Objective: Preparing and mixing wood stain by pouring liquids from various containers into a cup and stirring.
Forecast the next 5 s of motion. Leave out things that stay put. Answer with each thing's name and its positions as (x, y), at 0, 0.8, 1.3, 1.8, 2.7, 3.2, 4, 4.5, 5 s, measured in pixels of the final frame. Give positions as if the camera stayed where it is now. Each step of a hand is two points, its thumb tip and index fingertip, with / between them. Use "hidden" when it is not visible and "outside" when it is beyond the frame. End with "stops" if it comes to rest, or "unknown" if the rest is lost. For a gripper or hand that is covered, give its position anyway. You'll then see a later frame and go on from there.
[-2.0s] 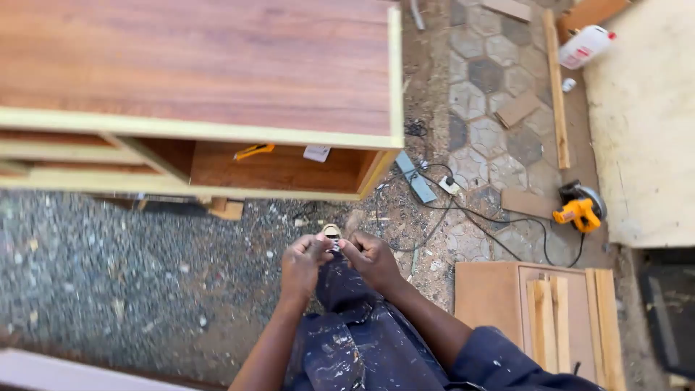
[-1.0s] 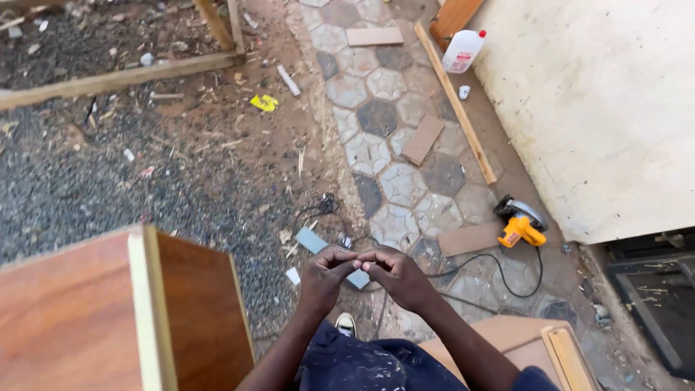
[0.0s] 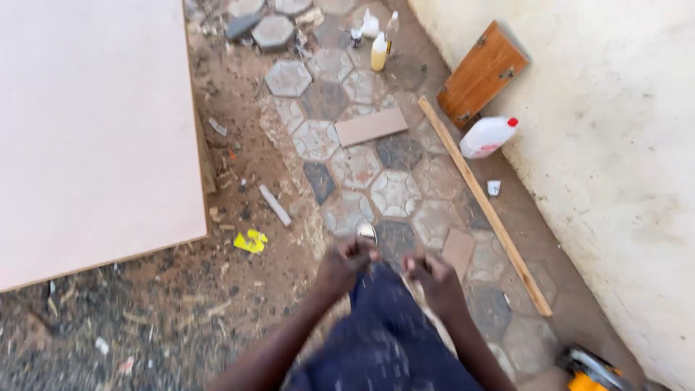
clear plastic bottle with orange label: (391, 33) (391, 33) (391, 33) (391, 33) (391, 33) (391, 33) (385, 3) outside outside
left hand: (376, 254)/(374, 252) outside outside outside outside outside outside outside outside
right hand: (410, 261)/(405, 266) outside outside outside outside outside (390, 7)/(389, 17) outside outside

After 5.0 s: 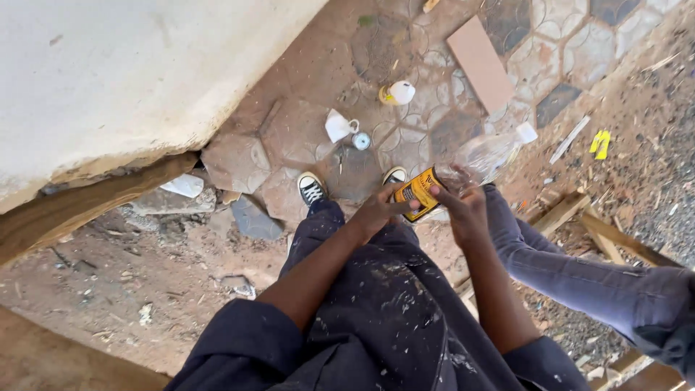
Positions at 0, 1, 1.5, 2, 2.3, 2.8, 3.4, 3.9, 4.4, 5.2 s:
clear plastic bottle with orange label: (462, 174) (443, 132) (441, 99) (363, 81) (343, 60) (328, 60) (327, 64) (330, 67) (330, 61) (330, 61)
left hand: (420, 202)/(411, 185) (445, 182)/(419, 143) (454, 126)/(403, 111) (400, 142)/(378, 150) (394, 101)/(378, 116) (390, 88)/(378, 103) (388, 124)/(381, 131) (387, 150)/(379, 150) (395, 158)/(385, 148) (382, 136)/(383, 127)
right hand: (430, 191)/(451, 168) (455, 108)/(450, 85) (456, 90)/(448, 65) (375, 78)/(364, 68) (355, 58)/(343, 52) (339, 57)/(328, 53) (344, 65)/(327, 57) (347, 76)/(326, 59) (370, 123)/(354, 119) (340, 105)/(334, 98)

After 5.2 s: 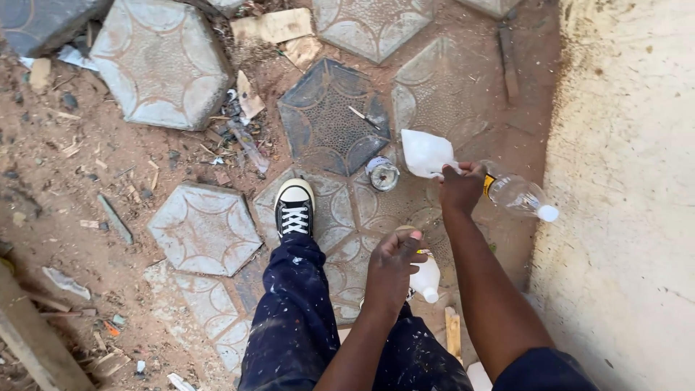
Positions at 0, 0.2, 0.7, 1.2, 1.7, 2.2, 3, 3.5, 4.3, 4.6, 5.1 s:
white plastic bag of powder: (427, 153) (426, 152) (428, 149) (398, 173) (324, 189) (334, 174) (348, 148) (405, 205) (508, 282) (499, 294) (484, 307)
small stirring stick with dark end: (364, 117) (364, 117) (364, 117) (364, 117) (364, 117) (364, 117) (386, 131) (441, 202) (492, 348) (457, 338) (460, 342)
left hand: (419, 231)/(421, 234) (424, 238)/(425, 240) (415, 226)/(417, 231) (389, 198)/(401, 217) (341, 197)/(354, 204) (341, 187)/(356, 201) (356, 167)/(373, 182) (407, 219)/(414, 241) (491, 292)/(479, 311) (483, 299)/(469, 318) (470, 301)/(458, 322)
right hand: (443, 166)/(458, 164) (422, 154)/(468, 130) (446, 168)/(442, 153) (423, 201)/(417, 180) (361, 233)/(342, 220) (361, 150)/(368, 134) (389, 132)/(386, 131) (440, 202)/(443, 197) (510, 346)/(526, 348) (475, 341)/(490, 341) (479, 354)/(483, 336)

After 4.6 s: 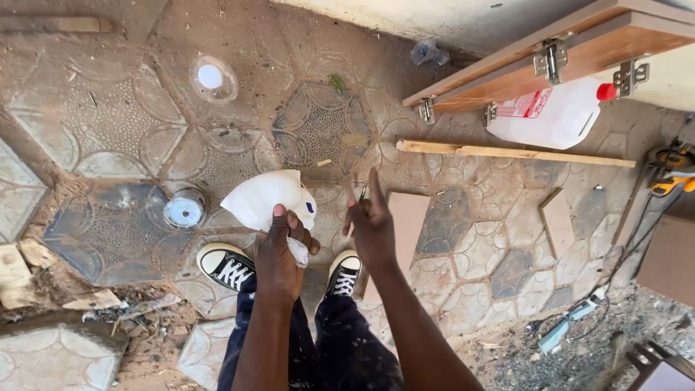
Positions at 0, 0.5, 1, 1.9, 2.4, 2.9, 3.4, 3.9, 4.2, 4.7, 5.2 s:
white plastic bag of powder: (264, 199) (281, 206) (315, 202) (502, 256) (565, 180) (569, 174) (565, 201) (417, 236) (258, 307) (190, 284) (160, 177)
small stirring stick with dark end: (356, 212) (367, 213) (395, 225) (563, 280) (571, 161) hidden hidden hidden hidden hidden (237, 167)
small stained white plastic cup: hidden hidden hidden (542, 132) (542, 132) (543, 136) (590, 163) (502, 261) (367, 358) (256, 299) (246, 158)
left hand: (279, 205)/(295, 229) (284, 215)/(302, 236) (324, 214)/(334, 238) (532, 279)/(525, 308) (579, 193)/(576, 212) (588, 187)/(586, 205) (584, 215)/(590, 234) (444, 245)/(450, 250) (301, 312)/(331, 322) (199, 286)/(236, 284) (171, 183)/(191, 178)
right hand: (354, 204)/(376, 174) (366, 209)/(359, 188) (381, 215)/(371, 235) (556, 266)/(531, 269) (565, 169)/(560, 155) (549, 158)/(543, 144) (594, 174)/(595, 175) (541, 263)/(529, 261) outside/(351, 375) (268, 338)/(235, 333) (246, 178)/(237, 167)

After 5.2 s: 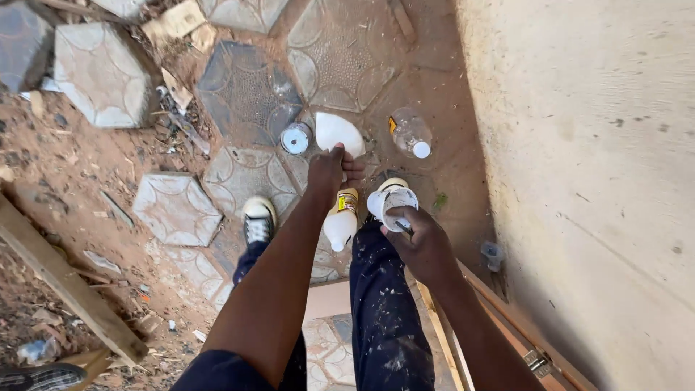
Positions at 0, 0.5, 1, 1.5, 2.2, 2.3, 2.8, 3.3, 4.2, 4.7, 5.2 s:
white plastic bag of powder: (339, 134) (339, 109) (335, 114) (335, 114) (335, 114) (335, 114) (332, 108) (333, 101) (328, 110) stops
small stirring stick with dark end: (403, 226) (378, 200) (333, 176) (333, 169) (347, 148) (348, 145) (362, 123) (373, 116) (325, 153) (301, 172) (299, 185)
small stained white plastic cup: (394, 205) (380, 184) (337, 166) (311, 181) (306, 177) (307, 180) (326, 172) (324, 151) (311, 164) (313, 191) (308, 194)
left hand: (341, 147)/(352, 160) (341, 131)/(351, 143) (294, 160)/(305, 165) (280, 156)/(297, 154) (274, 156)/(288, 157) (280, 156)/(290, 158) (321, 142)/(317, 149) (313, 117)/(316, 118) (308, 116)/(315, 131) (288, 168)/(297, 169) (280, 185)/(287, 184)
right hand: (389, 223)/(389, 207) (366, 192)/(374, 183) (320, 174)/(333, 162) (313, 162)/(317, 152) (315, 142)/(319, 144) (329, 134)/(342, 138) (348, 122)/(350, 123) (365, 111)/(368, 112) (333, 140)/(333, 126) (306, 188)/(310, 159) (290, 209)/(299, 182)

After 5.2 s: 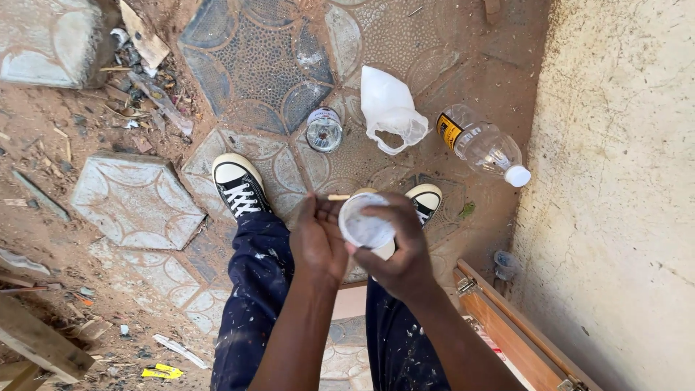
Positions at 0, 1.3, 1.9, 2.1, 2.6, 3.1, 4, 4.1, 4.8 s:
white plastic bag of powder: (389, 105) (385, 89) (382, 86) (382, 89) (380, 88) (385, 95) (384, 96) (385, 96) (386, 82)
small stained white plastic cup: (366, 220) (433, 134) (404, 126) (412, 121) (403, 125) (380, 162) (390, 159) (392, 154) (399, 130)
left hand: (312, 196)/(322, 197) (382, 117)/(380, 118) (367, 100)/(372, 107) (382, 125)/(374, 112) (385, 122)/(393, 127) (391, 137)/(380, 128) (364, 111)/(367, 106) (361, 111)/(363, 105) (388, 102)/(386, 108)
right hand: (352, 247)/(366, 210) (415, 144)/(455, 110) (400, 143)/(422, 114) (403, 133)/(430, 116) (404, 138)/(426, 106) (381, 183)/(382, 141) (392, 180)/(398, 134) (395, 176)/(403, 131) (388, 147)/(407, 111)

